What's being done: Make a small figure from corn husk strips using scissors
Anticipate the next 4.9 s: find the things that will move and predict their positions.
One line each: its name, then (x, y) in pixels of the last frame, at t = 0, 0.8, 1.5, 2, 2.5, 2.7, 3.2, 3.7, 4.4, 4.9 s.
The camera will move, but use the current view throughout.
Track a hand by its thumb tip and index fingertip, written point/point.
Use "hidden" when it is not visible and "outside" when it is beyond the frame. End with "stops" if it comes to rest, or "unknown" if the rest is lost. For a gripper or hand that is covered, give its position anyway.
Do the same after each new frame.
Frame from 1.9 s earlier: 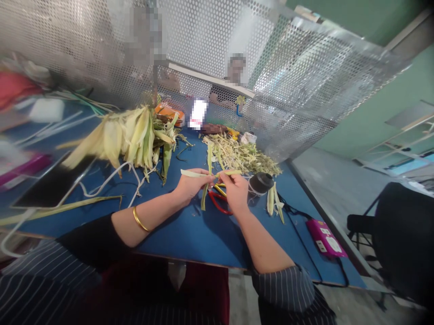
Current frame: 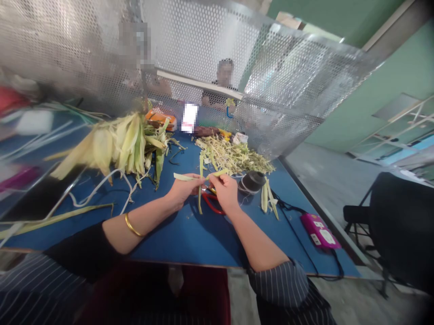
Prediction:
woven corn husk strips: (201, 179) (201, 179) (210, 181) (207, 186) (208, 186) (207, 186) (206, 188) (206, 186) (203, 179) (203, 177)
left hand: (208, 178)/(206, 179) (207, 177)/(205, 178) (207, 174)/(212, 180) (213, 183)/(213, 187) (213, 187)/(212, 186) (211, 186)/(211, 185) (211, 186)/(210, 188) (209, 184)/(210, 183) (205, 176)/(205, 175) (205, 176)/(207, 176)
right hand: (211, 174)/(209, 179) (211, 174)/(209, 179) (216, 171)/(213, 176) (212, 173)/(210, 178) (213, 172)/(211, 178) (213, 173)/(210, 178) (214, 171)/(210, 178) (215, 172)/(210, 174) (208, 183)/(204, 189) (211, 176)/(205, 177)

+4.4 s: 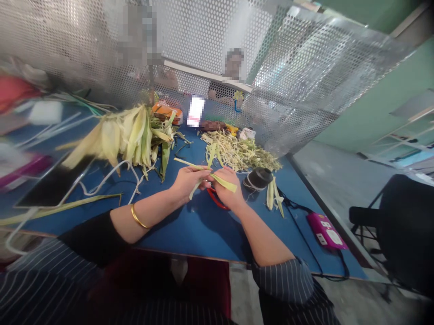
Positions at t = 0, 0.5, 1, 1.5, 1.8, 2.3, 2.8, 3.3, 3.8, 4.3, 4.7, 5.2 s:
woven corn husk strips: (210, 174) (210, 172) (212, 181) (215, 191) (207, 185) (209, 173) (209, 168) (213, 174) (213, 173) (207, 170) (213, 177) (213, 174)
left hand: (212, 171)/(212, 170) (211, 171)/(214, 171) (217, 181)/(216, 184) (225, 197)/(220, 204) (215, 178)/(215, 185) (212, 175)/(214, 176) (215, 176)/(217, 172) (215, 174)/(216, 172) (217, 177)/(217, 173) (212, 170)/(209, 171) (219, 181)/(219, 182) (217, 178)/(216, 178)
right hand: (214, 178)/(210, 184) (217, 172)/(211, 173) (216, 171)/(214, 176) (213, 175)/(214, 178) (216, 176)/(214, 177) (215, 176)/(213, 178) (202, 186)/(198, 190) (218, 174)/(220, 181) (218, 173)/(221, 182) (214, 176)/(212, 175) (219, 171)/(217, 174) (217, 171)/(218, 173)

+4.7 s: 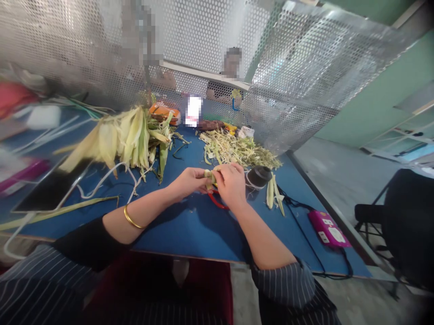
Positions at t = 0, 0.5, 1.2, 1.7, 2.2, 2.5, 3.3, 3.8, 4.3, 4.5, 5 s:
woven corn husk strips: (210, 177) (210, 173) (206, 170) (206, 170) (208, 173) (208, 174) (214, 189) (215, 191) (209, 179) (212, 180) (201, 166)
left hand: (216, 181)/(216, 182) (215, 178)/(214, 178) (210, 173)/(208, 174) (207, 171)/(207, 170) (210, 176)/(211, 176) (209, 177)/(212, 176) (209, 195)/(207, 201) (221, 198)/(216, 203) (216, 179)/(212, 184) (218, 184)/(213, 189) (205, 163)/(206, 165)
right hand: (216, 171)/(215, 173) (215, 170)/(216, 172) (214, 175)/(213, 177) (215, 170)/(215, 172) (215, 172)/(212, 175) (213, 174)/(213, 180) (216, 173)/(215, 177) (216, 172)/(215, 176) (218, 167)/(218, 174) (215, 170)/(214, 175) (204, 176)/(205, 181)

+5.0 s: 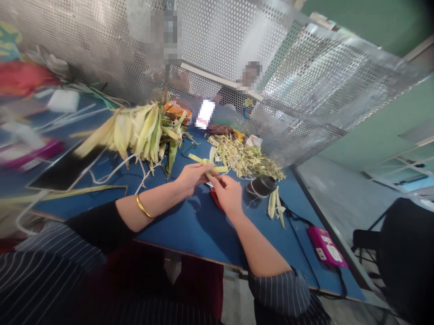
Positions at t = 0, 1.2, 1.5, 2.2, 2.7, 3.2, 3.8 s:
woven corn husk strips: (211, 167) (210, 163) (212, 168) (214, 171) (216, 183) (218, 186) (221, 188)
left hand: (215, 165)/(215, 167) (215, 164)/(215, 167) (218, 171)/(218, 173) (218, 172)/(215, 174) (224, 182)/(217, 189) (224, 188)/(215, 194) (225, 190)/(216, 197)
right hand: (213, 177)/(212, 182) (207, 185)/(208, 193) (225, 173)/(223, 174) (225, 173)/(223, 180) (225, 173)/(224, 178) (219, 176)/(220, 183) (225, 173)/(224, 180)

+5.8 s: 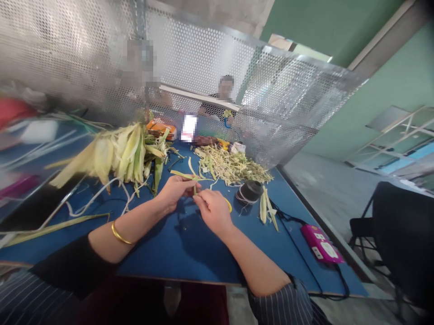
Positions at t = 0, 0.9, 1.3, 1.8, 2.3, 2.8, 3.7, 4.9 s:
woven corn husk strips: (194, 179) (200, 185) (200, 185) (201, 183) (199, 184) (200, 180) (198, 186) (202, 194)
left hand: (201, 184)/(200, 186) (204, 188)/(201, 192) (204, 186)/(202, 187) (205, 185)/(204, 183) (203, 185)/(201, 185) (199, 176)/(200, 179) (204, 186)/(199, 187) (211, 192)/(207, 200)
right hand: (198, 196)/(198, 202) (199, 195)/(201, 203) (200, 192)/(202, 203) (201, 192)/(200, 200) (199, 196)/(200, 207) (204, 193)/(203, 203) (200, 193)/(204, 205) (209, 185)/(208, 192)

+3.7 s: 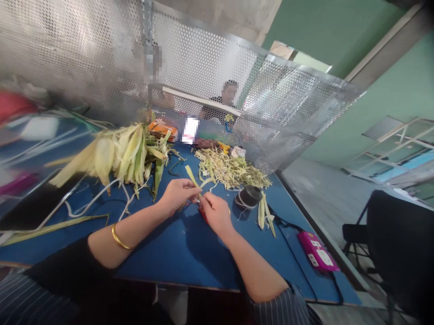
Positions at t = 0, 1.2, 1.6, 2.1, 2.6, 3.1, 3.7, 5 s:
woven corn husk strips: (199, 190) (202, 198) (204, 201) (199, 186) stops
left hand: (204, 190)/(199, 191) (211, 196)/(207, 204) (211, 201)/(205, 209) (206, 187)/(205, 188) (204, 190)/(206, 190) (200, 186)/(203, 186) (202, 188)/(199, 195) (203, 190)/(204, 189)
right hand: (201, 197)/(203, 209) (209, 189)/(208, 196) (210, 191)/(210, 196) (223, 184)/(221, 183) (199, 199)/(201, 208) (203, 196)/(203, 203) (201, 198)/(201, 207) (197, 200)/(200, 209)

